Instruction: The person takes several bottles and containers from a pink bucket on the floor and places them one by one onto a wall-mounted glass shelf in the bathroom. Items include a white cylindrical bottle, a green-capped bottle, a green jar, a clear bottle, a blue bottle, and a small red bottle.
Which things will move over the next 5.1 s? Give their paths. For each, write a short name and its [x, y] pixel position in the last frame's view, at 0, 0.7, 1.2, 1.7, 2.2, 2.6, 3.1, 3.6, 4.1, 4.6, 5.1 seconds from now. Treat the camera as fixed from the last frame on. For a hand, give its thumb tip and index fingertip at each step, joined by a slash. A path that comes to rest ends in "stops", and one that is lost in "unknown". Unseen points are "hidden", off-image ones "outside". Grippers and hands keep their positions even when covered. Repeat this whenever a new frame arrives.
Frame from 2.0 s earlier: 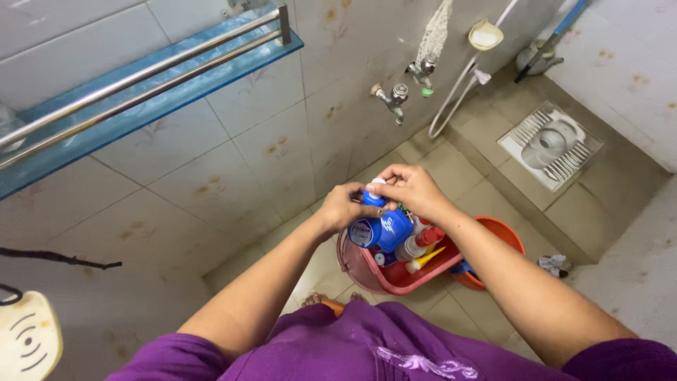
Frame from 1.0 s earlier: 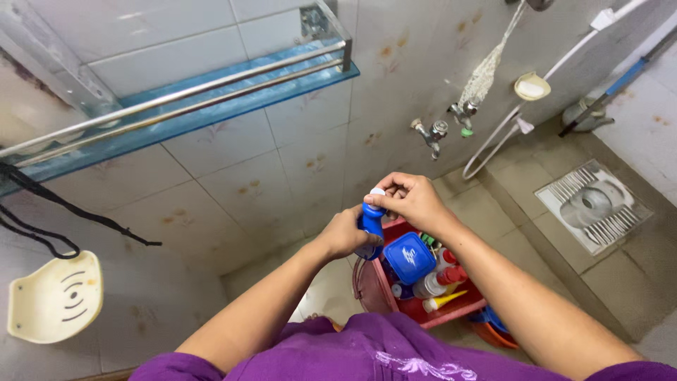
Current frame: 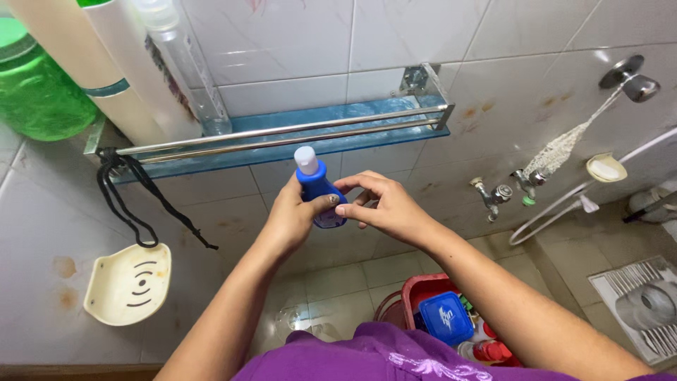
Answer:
blue bottle with white cap: [318, 192] [268, 154] [180, 104] [125, 108] [136, 113] [150, 116] [132, 110] [126, 113] [137, 122] stops
clear Lily bottle: [190, 69] [190, 69] [190, 69] [190, 69] [190, 69] [190, 69] [197, 57] [198, 62] [199, 61] [198, 64] [195, 65]
left hand: [332, 198]/[322, 175] [258, 172]/[247, 140] [149, 125]/[131, 81] [86, 125]/[67, 87] [101, 133]/[76, 92] [120, 141]/[95, 113] [121, 118]/[60, 107] [107, 112]/[49, 102] [189, 128]/[171, 104] [202, 135]/[198, 127] [225, 139]/[227, 131]
right hand: [341, 212]/[335, 191] [269, 180]/[259, 159] [173, 128]/[164, 101] [160, 144]/[130, 109] [157, 165]/[137, 124] [158, 161]/[139, 115] [181, 168]/[172, 120] [197, 131]/[204, 104] [198, 127]/[200, 105] [215, 133]/[213, 96] [252, 152]/[244, 101]

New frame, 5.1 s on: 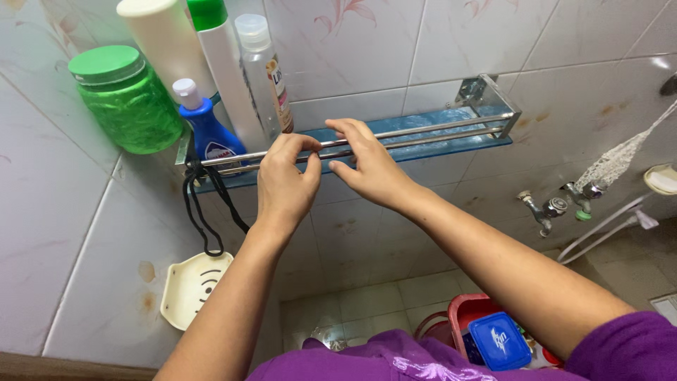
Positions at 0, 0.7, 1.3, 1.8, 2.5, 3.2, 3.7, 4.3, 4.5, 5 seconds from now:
left hand: [315, 154]/[316, 147] [394, 179]/[385, 134] [492, 218]/[495, 178] [533, 252]/[541, 220] [561, 310]/[569, 285] [559, 332]/[566, 310] [551, 355]/[560, 336] [531, 353]/[535, 338] [521, 356]/[523, 341] [511, 362]/[511, 350]
right hand: [334, 166]/[330, 120] [447, 197]/[462, 153] [560, 260]/[584, 227] [623, 288]/[648, 264] [669, 363]/outside outside outside/[576, 380] [536, 380]/[542, 370] [541, 380]/[553, 368] [533, 377]/[547, 363]

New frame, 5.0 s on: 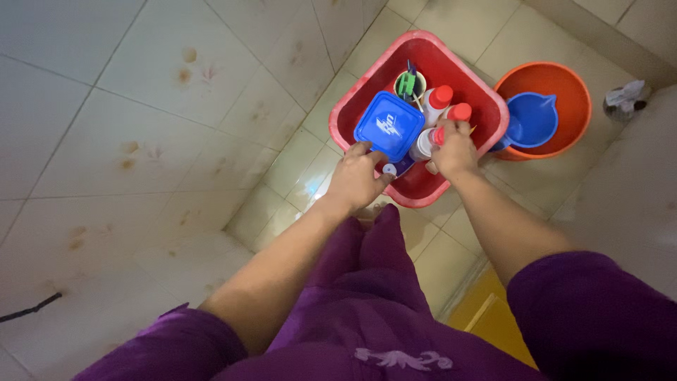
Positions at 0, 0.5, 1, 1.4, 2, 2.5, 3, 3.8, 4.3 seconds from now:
small red Magic bottle: [435, 139] [433, 161] [430, 166] [414, 182] [304, 215] [222, 255] [53, 355] hidden hidden
left hand: [390, 178]/[385, 161] [397, 178]/[391, 157] [395, 197]/[395, 147] [404, 200]/[402, 147] [331, 249]/[309, 196] [272, 283]/[252, 201] [128, 346]/[145, 265] outside unknown
right hand: [434, 152]/[440, 122] [429, 168]/[435, 149] [422, 172]/[438, 145] [414, 172]/[423, 148] [312, 204]/[319, 158] [219, 232]/[257, 162] [53, 326]/[110, 225] outside unknown

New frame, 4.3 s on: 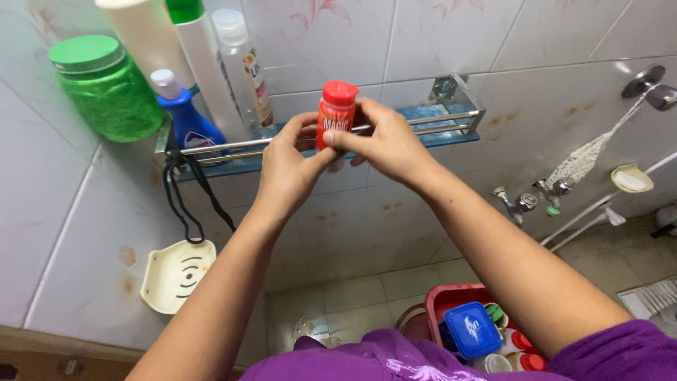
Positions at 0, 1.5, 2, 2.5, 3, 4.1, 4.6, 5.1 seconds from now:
small red Magic bottle: [335, 122] [275, 115] [271, 116] [262, 112] [264, 118] [254, 114] stops
clear Lily bottle: [245, 76] [245, 76] [245, 76] [266, 67] [272, 70] [266, 80] stops
left hand: [339, 147]/[323, 115] [269, 147]/[238, 125] [262, 124]/[245, 120] [252, 120]/[236, 107] [266, 131]/[241, 133] [296, 158]/[288, 160] [374, 185]/[365, 176] [443, 236]/[441, 178]
right hand: [330, 136]/[336, 114] [276, 122]/[279, 110] [279, 126]/[282, 118] [269, 128]/[274, 116] [281, 107]/[290, 97] [289, 103]/[300, 86] [407, 174]/[411, 162] [484, 260]/[480, 260]

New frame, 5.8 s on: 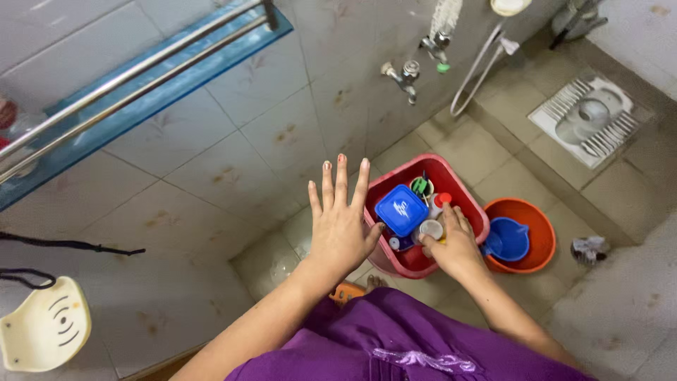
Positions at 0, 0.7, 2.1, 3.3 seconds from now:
yellow tube with white cap: [447, 246] [447, 246] [450, 249] [448, 260]
left hand: [381, 227]/[363, 161] [420, 249]/[427, 195] [426, 265]/[422, 242] [425, 263]/[419, 242]
right hand: [422, 238]/[450, 203] [433, 259]/[448, 247] [438, 242]/[432, 246] [442, 251]/[445, 253]

